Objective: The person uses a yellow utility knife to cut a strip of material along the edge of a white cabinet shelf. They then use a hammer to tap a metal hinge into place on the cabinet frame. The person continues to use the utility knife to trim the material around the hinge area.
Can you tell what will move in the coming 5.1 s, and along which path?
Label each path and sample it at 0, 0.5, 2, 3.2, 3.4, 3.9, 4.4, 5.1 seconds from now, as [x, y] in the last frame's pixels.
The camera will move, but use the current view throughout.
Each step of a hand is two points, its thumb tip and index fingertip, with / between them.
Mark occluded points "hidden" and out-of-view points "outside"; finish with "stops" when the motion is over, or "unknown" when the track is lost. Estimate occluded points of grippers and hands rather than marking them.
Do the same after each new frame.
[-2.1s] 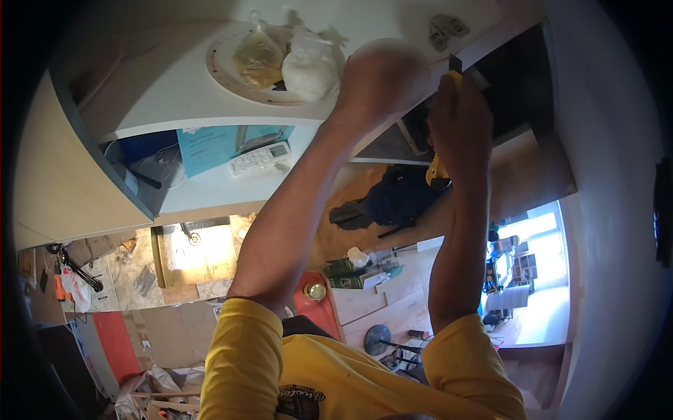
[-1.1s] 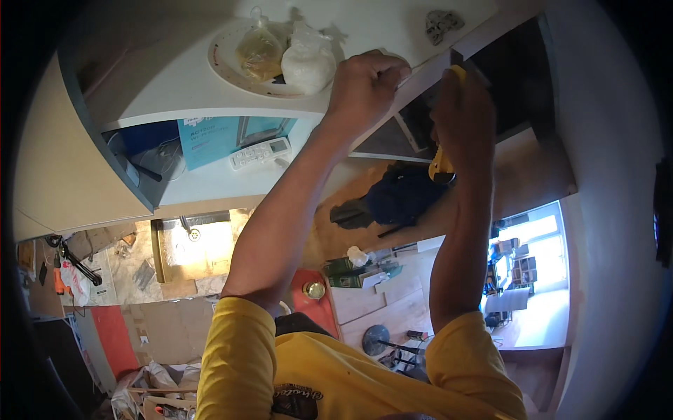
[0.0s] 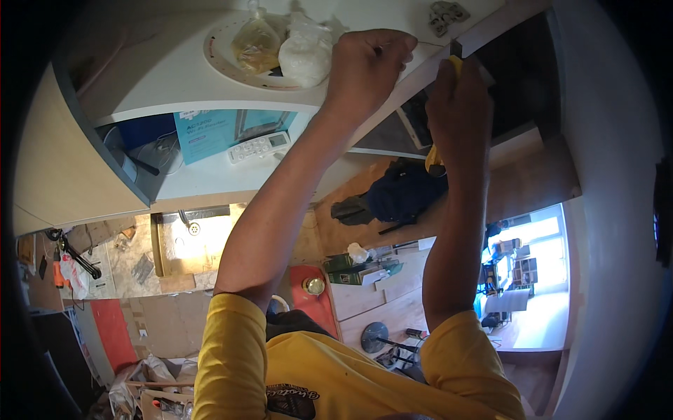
yellow utility knife: [445, 110] [440, 113] [424, 117] [416, 115] [413, 121] [413, 116] [405, 125] [396, 131]
thin pale strip of edge trim: [429, 44] [428, 50] [412, 58] [397, 74] [396, 76] [388, 83] [384, 87] [374, 93]
left hand: [412, 46]/[410, 50] [408, 52]/[410, 57] [386, 68]/[388, 69] [368, 89]/[375, 93] [365, 95]/[373, 97] [362, 101]/[369, 104] [358, 107]/[361, 112] [340, 118]/[344, 122]
right hand: [445, 64]/[445, 71] [436, 68]/[441, 74] [421, 71]/[427, 75] [414, 73]/[421, 82] [411, 77]/[418, 85] [410, 77]/[416, 86] [404, 82]/[412, 90] [396, 91]/[404, 95]

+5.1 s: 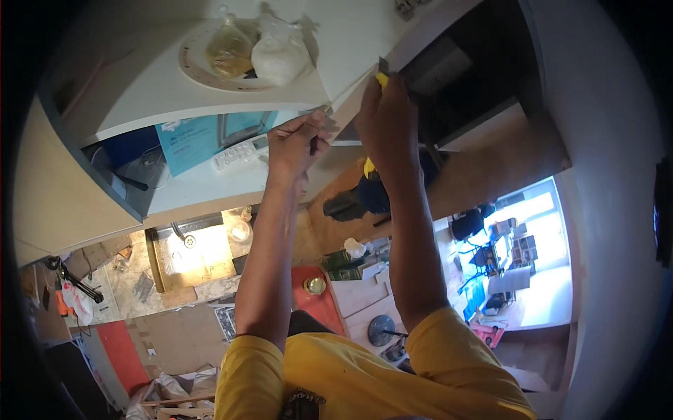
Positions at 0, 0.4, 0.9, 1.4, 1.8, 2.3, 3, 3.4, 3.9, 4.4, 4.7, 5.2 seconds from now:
yellow utility knife: [376, 120] [374, 124] [376, 122] [368, 131] [363, 137] [378, 174] [328, 313] [333, 286] [316, 275] [340, 220] [383, 154] [365, 123]
thin pale strip of edge trim: [352, 85] [349, 90] [344, 99] [337, 109] [334, 114] hidden hidden hidden hidden hidden hidden hidden
thin pale strip of edge trim: hidden hidden hidden hidden hidden hidden hidden hidden hidden [336, 101] [325, 81] [331, 83]
left hand: [321, 113]/[325, 116] [316, 118]/[322, 121] [314, 125]/[318, 128] [305, 134]/[309, 139] [301, 142]/[304, 148] [240, 188]/[238, 178] unknown
right hand: [373, 81]/[381, 84] [370, 84]/[378, 89] [367, 83]/[377, 90] [361, 91]/[372, 96] [356, 99]/[365, 105] [374, 154]/[377, 146] [322, 309]/[325, 307] [328, 286]/[330, 285] [311, 259]/[314, 260] [342, 207]/[342, 203] [386, 133]/[384, 130] [363, 94]/[368, 92]

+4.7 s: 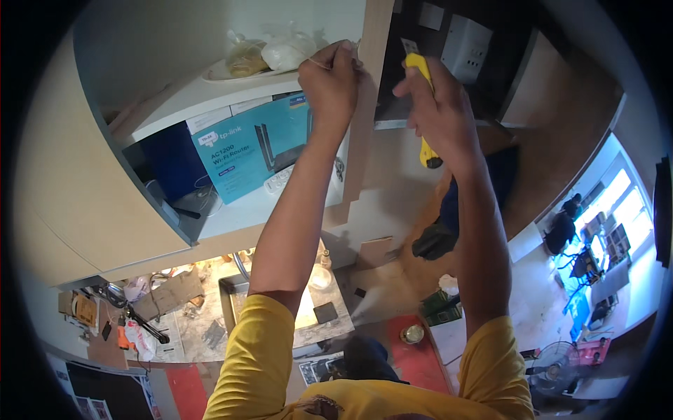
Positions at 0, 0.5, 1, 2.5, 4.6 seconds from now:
yellow utility knife: [423, 105] [394, 87] [397, 93] [395, 99] [388, 121]
thin pale strip of edge trim: [339, 61] [347, 62] [352, 71] [352, 84] [348, 120]
left hand: [356, 46]/[353, 49] [354, 61]/[350, 72] [358, 64]/[358, 76] [357, 87]/[357, 94] [346, 129]/[350, 137]
right hand: [412, 76]/[412, 80] [375, 54]/[384, 57] [376, 63]/[388, 64] [373, 69]/[386, 69] [370, 92]/[383, 93]

